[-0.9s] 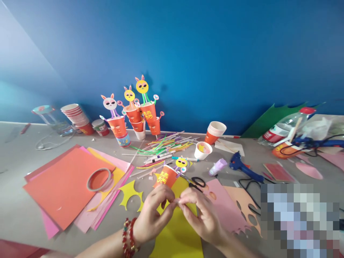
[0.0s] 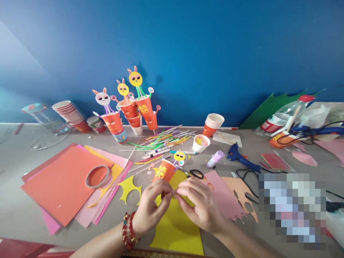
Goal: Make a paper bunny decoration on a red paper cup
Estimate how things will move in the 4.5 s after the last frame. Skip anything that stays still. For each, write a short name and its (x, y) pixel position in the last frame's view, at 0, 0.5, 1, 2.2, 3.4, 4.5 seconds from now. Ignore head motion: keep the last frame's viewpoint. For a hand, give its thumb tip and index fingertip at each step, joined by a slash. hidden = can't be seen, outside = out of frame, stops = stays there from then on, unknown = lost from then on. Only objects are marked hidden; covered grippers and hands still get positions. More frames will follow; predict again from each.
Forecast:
red paper cup with yellow bunny and purple straw arms: (166, 171) (166, 171) (166, 171) (166, 171) (166, 171) (168, 189)
small pink paper paw cutout: (174, 192) (175, 192) (175, 193) (176, 193) (177, 193) (181, 195)
left hand: (170, 193)/(173, 199) (171, 194)/(173, 200) (171, 195)/(173, 200) (170, 193)/(171, 200) (164, 182)/(164, 182) (162, 182)/(161, 165)
right hand: (179, 194)/(176, 196) (180, 194)/(176, 196) (180, 195)/(176, 197) (182, 193)/(182, 198) (184, 194)/(180, 195) (186, 190)/(187, 194)

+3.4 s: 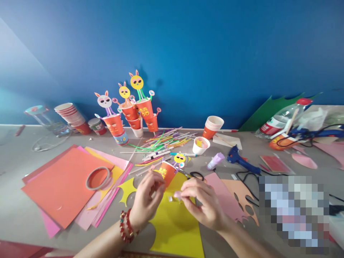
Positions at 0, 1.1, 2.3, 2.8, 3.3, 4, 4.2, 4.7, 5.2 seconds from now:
red paper cup with yellow bunny and purple straw arms: (167, 173) (169, 191) (169, 207) (168, 208) (167, 209) stops
small pink paper paw cutout: (178, 195) (181, 197) (164, 172) (165, 172) (165, 171) (164, 171) (164, 170) (164, 170) (166, 172)
left hand: (164, 184)/(164, 184) (162, 184)/(162, 167) (167, 188)/(172, 176) (167, 188)/(173, 179) (166, 187)/(174, 178) (165, 186)/(173, 177) (165, 186)/(173, 176) (165, 186)/(173, 176) (167, 191)/(173, 174)
right hand: (185, 196)/(180, 197) (186, 192)/(188, 196) (167, 167)/(172, 172) (169, 167)/(174, 171) (168, 166)/(173, 170) (167, 167)/(172, 171) (166, 166)/(172, 171) (164, 169)/(171, 170) (164, 173)/(170, 174)

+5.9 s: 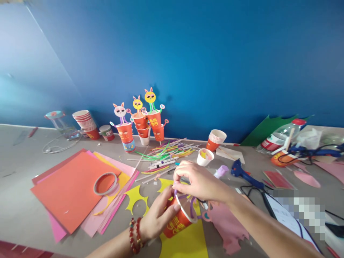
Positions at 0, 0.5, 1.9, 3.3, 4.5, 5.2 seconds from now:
red paper cup with yellow bunny and purple straw arms: (179, 219) (179, 220) (174, 208) (183, 209) (180, 196) (171, 188)
small pink paper paw cutout: (176, 186) (177, 186) (164, 174) (163, 183) (160, 174) (148, 168)
left hand: (179, 203)/(184, 191) (179, 203)/(185, 194) (168, 190)/(169, 178) (164, 182)/(165, 185) (181, 204)/(178, 182) (169, 195)/(165, 171)
right hand: (177, 184)/(181, 188) (179, 193)/(180, 187) (214, 171)/(202, 166) (185, 219)/(180, 196) (185, 213)/(180, 194) (176, 223)/(179, 234)

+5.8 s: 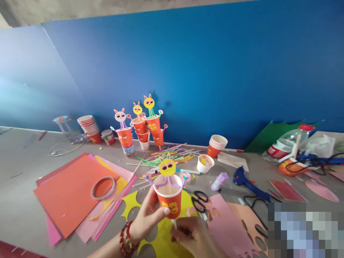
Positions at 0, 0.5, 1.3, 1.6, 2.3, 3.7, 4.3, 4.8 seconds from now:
red paper cup with yellow bunny and purple straw arms: (170, 199) (165, 193) (176, 201) (167, 192) (166, 191) (173, 198) (177, 202) (173, 198)
small pink paper paw cutout: (148, 177) (144, 169) (157, 175) (146, 167) (145, 167) (154, 171) (158, 174) (157, 171)
left hand: (167, 210)/(166, 182) (162, 202)/(161, 178) (170, 211)/(169, 184) (162, 199)/(161, 178) (163, 198)/(162, 176) (167, 205)/(167, 183) (173, 212)/(174, 190) (169, 205)/(170, 186)
right hand: (172, 229)/(173, 242) (170, 235)/(172, 249) (170, 229)/(172, 244) (170, 237)/(172, 250) (170, 230)/(175, 247) (171, 229)/(177, 250) (172, 220)/(178, 241) (175, 226)/(179, 237)

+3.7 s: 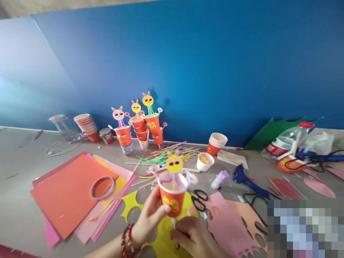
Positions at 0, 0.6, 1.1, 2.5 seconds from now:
red paper cup with yellow bunny and purple straw arms: (173, 197) (177, 201) (174, 197) (168, 183)
left hand: (167, 205)/(167, 183) (174, 212)/(174, 189) (170, 205)/(171, 185) (173, 197)/(171, 186)
right hand: (172, 228)/(178, 248) (172, 219)/(179, 239) (176, 225)/(180, 236) (179, 208)/(179, 225)

